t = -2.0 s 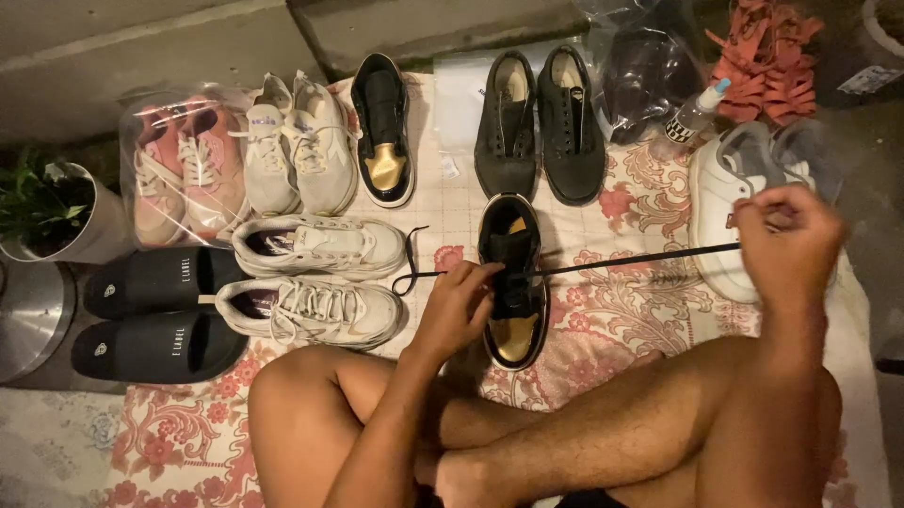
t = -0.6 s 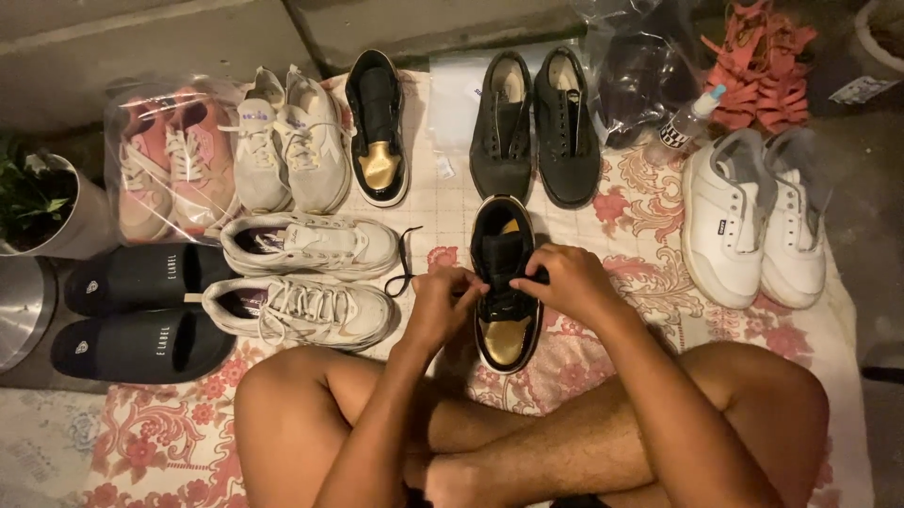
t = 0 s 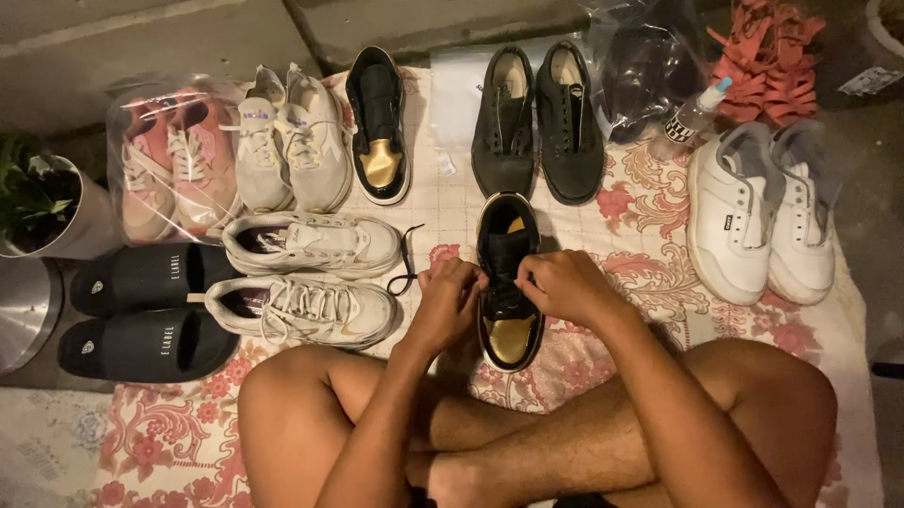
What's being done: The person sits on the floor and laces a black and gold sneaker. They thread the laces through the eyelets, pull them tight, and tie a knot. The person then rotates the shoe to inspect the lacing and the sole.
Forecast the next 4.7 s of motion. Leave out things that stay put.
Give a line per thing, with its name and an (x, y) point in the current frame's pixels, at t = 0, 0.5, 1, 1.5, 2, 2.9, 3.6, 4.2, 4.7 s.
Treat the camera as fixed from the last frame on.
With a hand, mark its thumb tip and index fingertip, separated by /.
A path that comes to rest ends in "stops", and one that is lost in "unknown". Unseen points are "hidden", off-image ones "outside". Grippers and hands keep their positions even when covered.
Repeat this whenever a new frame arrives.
black shoelace: (504, 289) (505, 292) (506, 292) (517, 290) (516, 281) (509, 290) (520, 289) stops
left hand: (484, 286)/(484, 283) (493, 274)/(489, 239) (489, 275)/(483, 243) (512, 277)/(504, 221) (506, 275)/(512, 223) (496, 284)/(509, 226) (509, 292)/(504, 222) (507, 287)/(503, 226) (508, 285)/(496, 216)
right hand: (525, 284)/(532, 283) (515, 278)/(518, 269) (508, 254)/(507, 244) (518, 250)/(518, 240) (530, 279)/(532, 268) (526, 289)/(527, 286) (537, 288)/(549, 295) (549, 280)/(552, 288) (557, 273)/(562, 274)

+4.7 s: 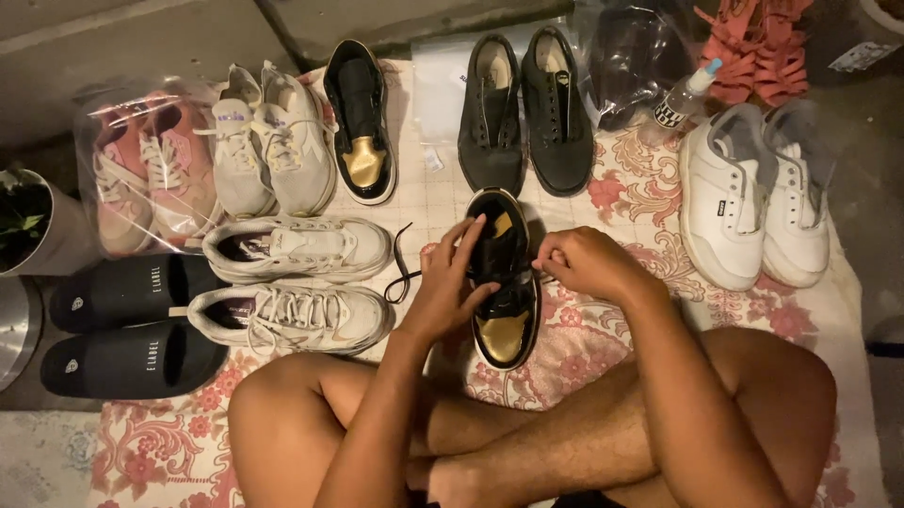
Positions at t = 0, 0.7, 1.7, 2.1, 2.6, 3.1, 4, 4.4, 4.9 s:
black shoelace: (514, 281) (509, 287) (509, 289) (511, 288) (512, 287) (508, 284) (505, 293) stops
left hand: (498, 283)/(482, 213) (491, 280)/(468, 264) (487, 293)/(482, 289) (487, 294)/(481, 289) (471, 294)/(474, 294) (440, 280)/(442, 282) (487, 293)/(473, 283) (481, 298)/(471, 291) (469, 287)/(465, 288)
right hand: (549, 268)/(553, 269) (544, 261)/(549, 258) (549, 259)/(552, 259) (550, 259)/(553, 258) (565, 256)/(568, 257) (570, 252)/(574, 252) (523, 292)/(532, 284) (512, 288)/(513, 280) (515, 280)/(525, 280)

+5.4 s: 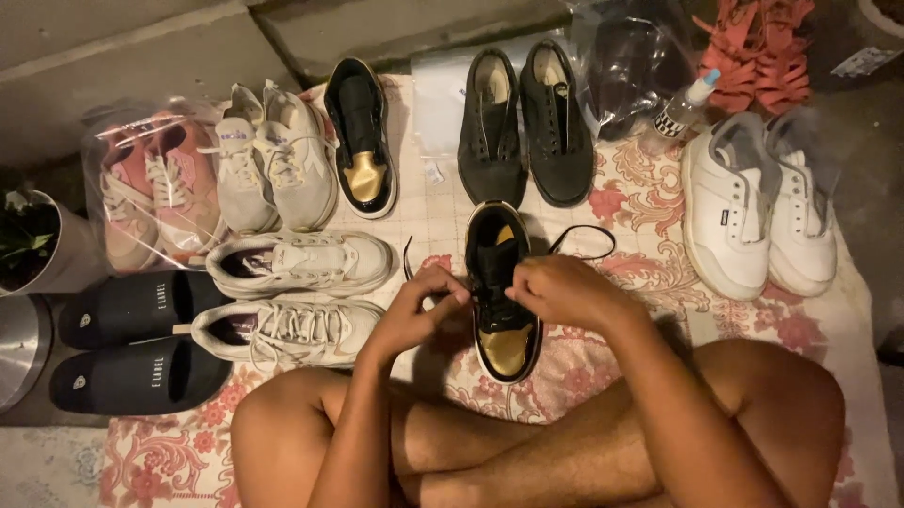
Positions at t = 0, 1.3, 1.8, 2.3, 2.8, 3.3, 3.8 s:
left hand: (464, 299)/(463, 303) (466, 273)/(467, 272) (463, 306)/(452, 288) (484, 301)/(468, 291) (472, 309)/(476, 304) (472, 297)/(479, 285) (492, 299)/(487, 288)
right hand: (516, 286)/(526, 302) (511, 275)/(517, 278) (548, 278)/(575, 280) (519, 299)/(537, 291) (515, 283)/(529, 289) (519, 285)/(530, 287) (507, 276)/(521, 279)

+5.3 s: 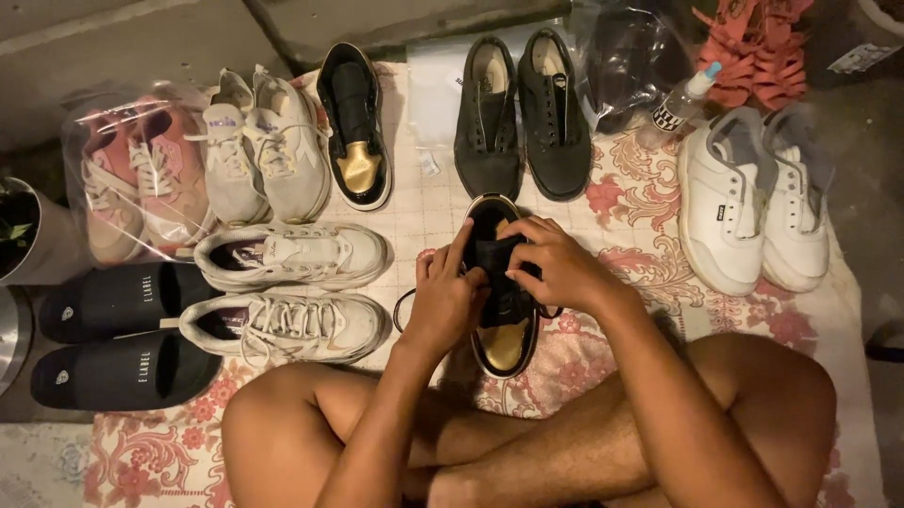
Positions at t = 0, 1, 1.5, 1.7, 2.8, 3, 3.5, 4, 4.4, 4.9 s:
left hand: (485, 289)/(481, 283) (483, 294)/(465, 272) (445, 307)/(445, 295) (442, 319)/(443, 301) (493, 289)/(483, 273) (495, 294)/(487, 249) (497, 294)/(490, 230) (531, 312)/(520, 294) (521, 302)/(518, 298) (477, 304)/(476, 282)
right hand: (509, 274)/(519, 277) (512, 274)/(521, 276) (513, 275)/(521, 278) (513, 274)/(523, 278) (512, 274)/(519, 277) (516, 276)/(522, 278) (532, 284)/(542, 286) (531, 299)/(541, 299) (538, 299)/(548, 302) (543, 293)/(542, 296)

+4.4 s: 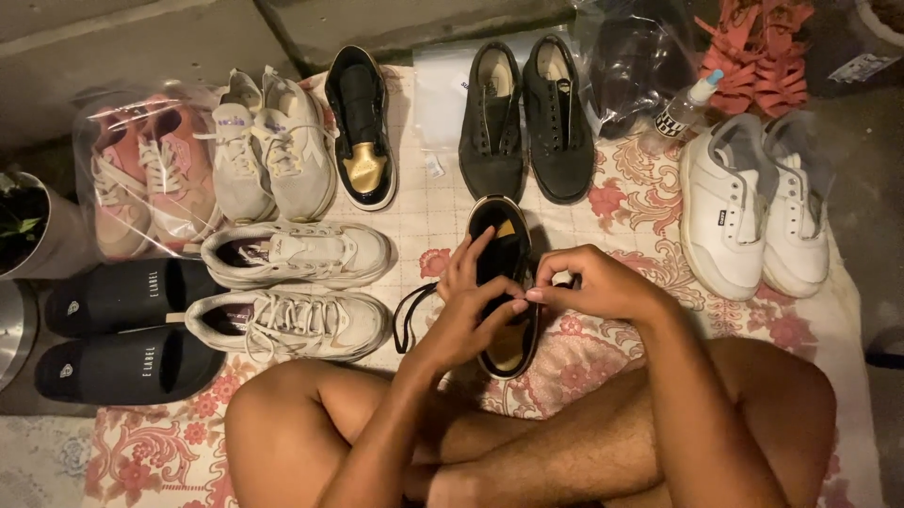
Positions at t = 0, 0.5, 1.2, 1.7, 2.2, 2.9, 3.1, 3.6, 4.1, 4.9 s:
black shoelace: (510, 296) (501, 298) (487, 306) (502, 307) (488, 305) (503, 304) (504, 306) (509, 306) (519, 302) (521, 299)
left hand: (523, 302)/(521, 298) (480, 304)/(478, 281) (426, 327)/(432, 321) (505, 319)/(508, 296) (433, 328)/(436, 329) (490, 309)/(498, 313) (489, 312)/(495, 320) (486, 297)/(501, 300) (505, 289)/(511, 278) (507, 296)/(514, 285)
right hand: (540, 300)/(550, 303) (545, 294)/(544, 296) (544, 299)/(541, 299) (518, 310)/(518, 311) (531, 298)/(528, 299) (538, 298)/(532, 261) (517, 309)/(507, 288) (540, 303)/(530, 295) (549, 286)/(546, 268) (538, 290)/(529, 284)

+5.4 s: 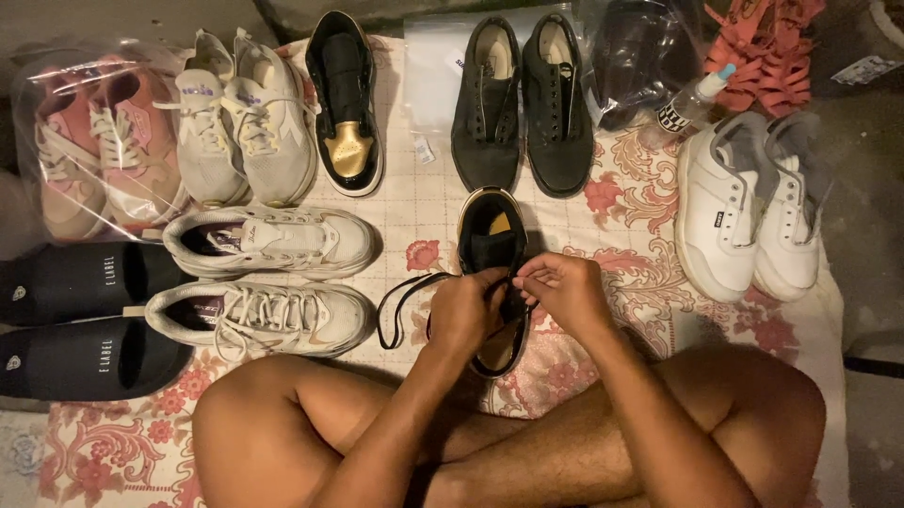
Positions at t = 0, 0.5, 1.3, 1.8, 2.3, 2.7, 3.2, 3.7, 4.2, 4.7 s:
black shoelace: (508, 296) (505, 293) (485, 299) (431, 281) (427, 280) (452, 293) (489, 294) (499, 287) stops
left hand: (497, 292)/(506, 277) (494, 292)/(505, 281) (446, 300)/(450, 295) (334, 298)/(344, 294) (280, 304)/(282, 291) (488, 297)/(485, 273) (496, 292)/(490, 284) (491, 280)/(493, 272) (490, 279)/(485, 278) (483, 283)/(475, 276)
right hand: (529, 286)/(523, 277) (517, 273)/(524, 272) (513, 273)/(522, 273) (513, 270)/(523, 271) (512, 271)/(523, 270) (513, 273)/(524, 272) (512, 272)/(525, 270) (541, 256)/(546, 250) (553, 258)/(559, 247) (541, 264)/(545, 248)

